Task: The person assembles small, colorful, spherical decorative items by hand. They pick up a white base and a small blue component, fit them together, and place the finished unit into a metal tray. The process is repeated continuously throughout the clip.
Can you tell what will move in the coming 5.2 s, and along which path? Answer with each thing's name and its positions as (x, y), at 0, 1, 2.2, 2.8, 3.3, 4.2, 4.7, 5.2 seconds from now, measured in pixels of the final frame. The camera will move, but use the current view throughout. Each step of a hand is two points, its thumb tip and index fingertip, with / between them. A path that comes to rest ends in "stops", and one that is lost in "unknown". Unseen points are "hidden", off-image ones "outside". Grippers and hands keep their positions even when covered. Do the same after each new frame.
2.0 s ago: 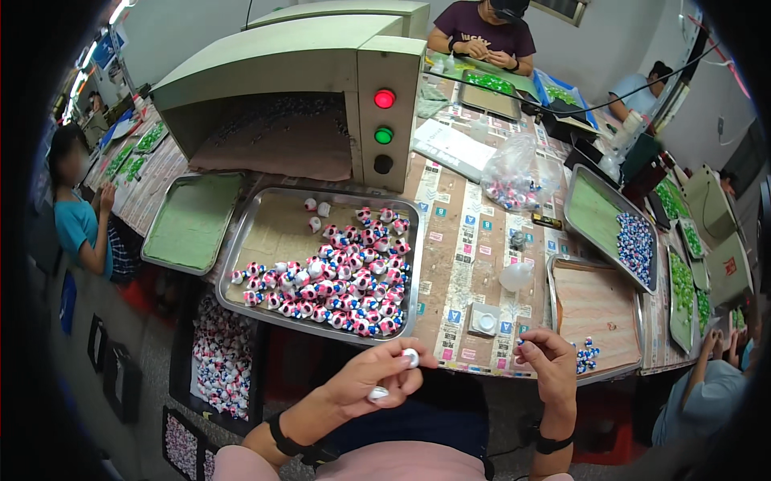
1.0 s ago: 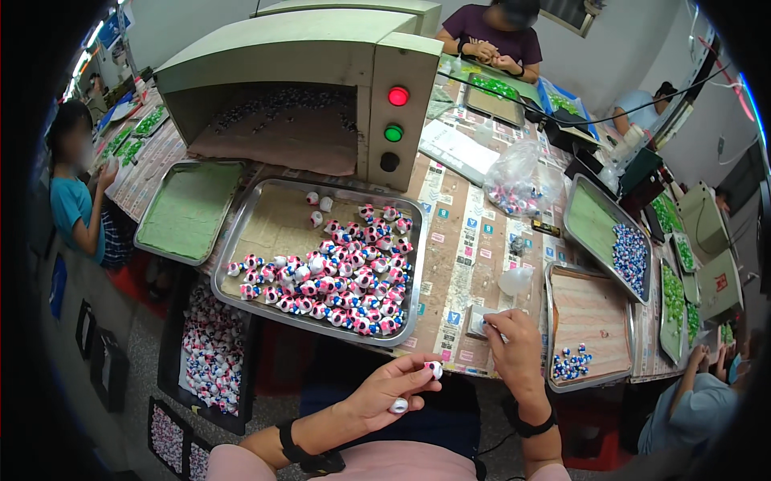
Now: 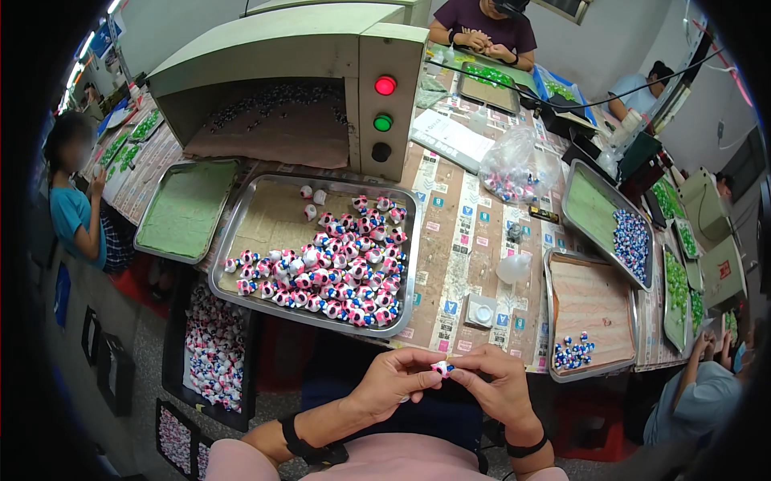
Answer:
white and pink toy head: hidden hidden (427, 373) (438, 364) (446, 367) (304, 259) (289, 244) (277, 231)
small blue toy component: hidden hidden (490, 310) (488, 312) (458, 365) (313, 263) hidden hidden
white and pink toy head: (310, 212) (310, 212) (310, 212) (310, 212) (310, 212) (310, 212) (310, 212) (294, 220)
white and pink toy head: (319, 196) (319, 196) (319, 196) (319, 196) (319, 196) (319, 196) (319, 196) (295, 223)
left hand: (437, 375)/(442, 358) (250, 251)/(247, 239) (427, 374)/(440, 360) (430, 367)/(442, 352) (438, 375)/(445, 356) (306, 271)/(301, 252) (298, 220)/(294, 188) (314, 207)/(315, 192)
right hand: (455, 372)/(453, 358) (571, 336)/(570, 327) (496, 315)/(495, 306) (494, 316)/(493, 308) (462, 370)/(463, 357) (477, 356)/(475, 341) (477, 360)/(474, 349) (508, 358)/(508, 347)

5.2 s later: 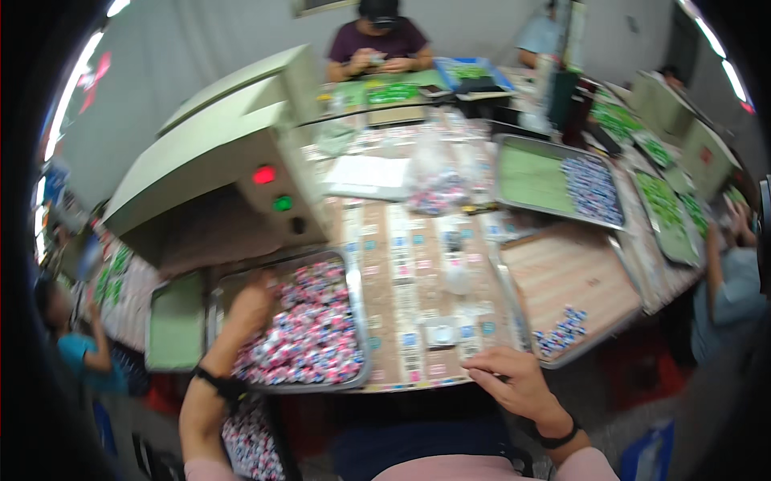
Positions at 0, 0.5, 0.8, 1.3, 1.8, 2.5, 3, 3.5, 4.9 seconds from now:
white and pink toy head: (248, 316) (233, 332) (346, 391) (417, 398) (417, 405) (416, 402) (422, 400) (420, 407) (255, 320)
small blue toy component: hidden hidden (582, 307) (490, 347) (450, 330) (442, 359) (434, 396) (430, 406) hidden
white and pink toy head: (251, 318) (237, 358) (340, 416) (399, 425) (398, 429) (397, 408) (402, 408) (397, 411) (391, 393)
left hand: (272, 292)/(269, 278) (220, 323)/(241, 322) (323, 381)/(347, 375) (401, 393)/(424, 381) (410, 405)/(427, 390) (412, 405)/(423, 388) (418, 407)/(424, 389) (415, 411)/(423, 396) (383, 390)/(406, 379)
right hand: (477, 371)/(473, 361) (590, 321)/(587, 309) (584, 313)/(580, 301) (496, 349)/(487, 337) (458, 334)/(452, 325) (449, 362)/(444, 353) (438, 399)/(432, 386) (433, 409)/(424, 394) (479, 353)/(477, 338)

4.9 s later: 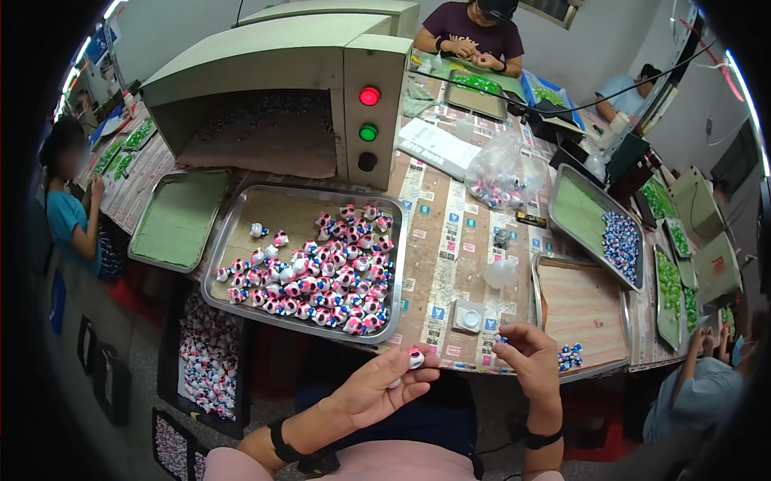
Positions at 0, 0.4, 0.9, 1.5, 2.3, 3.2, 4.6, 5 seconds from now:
white and pink toy head: (416, 358) (419, 364) (422, 364) (431, 367) (325, 290) hidden hidden hidden
small blue toy component: (500, 340) (479, 317) (475, 315) (442, 369) (335, 293) hidden hidden hidden
white and pink toy head: (394, 382) hidden hidden hidden hidden hidden (365, 394) (364, 402)
translucent plastic glue bottle: (500, 273) (500, 273) (500, 273) (500, 273) (500, 273) (506, 336) (501, 291) (493, 277)
left hand: (402, 354)/(425, 350) (407, 366)/(426, 353) (415, 367)/(427, 355) (424, 373)/(432, 359) (321, 301)/(323, 285) (289, 260)/(290, 247) (368, 394)/(378, 381) (361, 395)/(380, 394)
right hand: (497, 347)/(500, 333) (482, 323)/(482, 313) (480, 320)/(479, 312) (444, 376)/(446, 362) (507, 299)/(524, 273) (490, 343)/(508, 321) (489, 297)/(500, 279) (514, 302)/(525, 282)

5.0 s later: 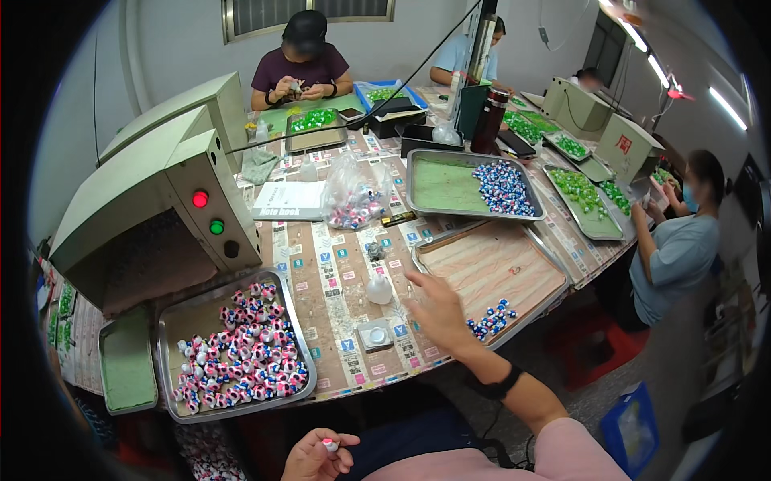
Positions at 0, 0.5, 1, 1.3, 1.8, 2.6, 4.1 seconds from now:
white and pink toy head: (329, 446) (357, 429) (375, 413) (371, 407) (361, 409) (364, 407) (349, 428)
small blue toy component: hidden hidden (447, 350) (419, 374) (409, 345) (388, 332) (359, 423)
left hand: (322, 442)/(340, 435) (351, 431)/(360, 417) (365, 416)/(376, 399) (359, 408)/(374, 391) (356, 413)/(365, 393) (355, 411)/(367, 395) (351, 433)/(349, 415)
right hand: (413, 300)/(413, 278) (487, 303)/(486, 300) (451, 343)/(441, 339) (426, 369)/(416, 365) (413, 348)/(406, 338) (393, 335)/(388, 326) (367, 428)/(357, 415)

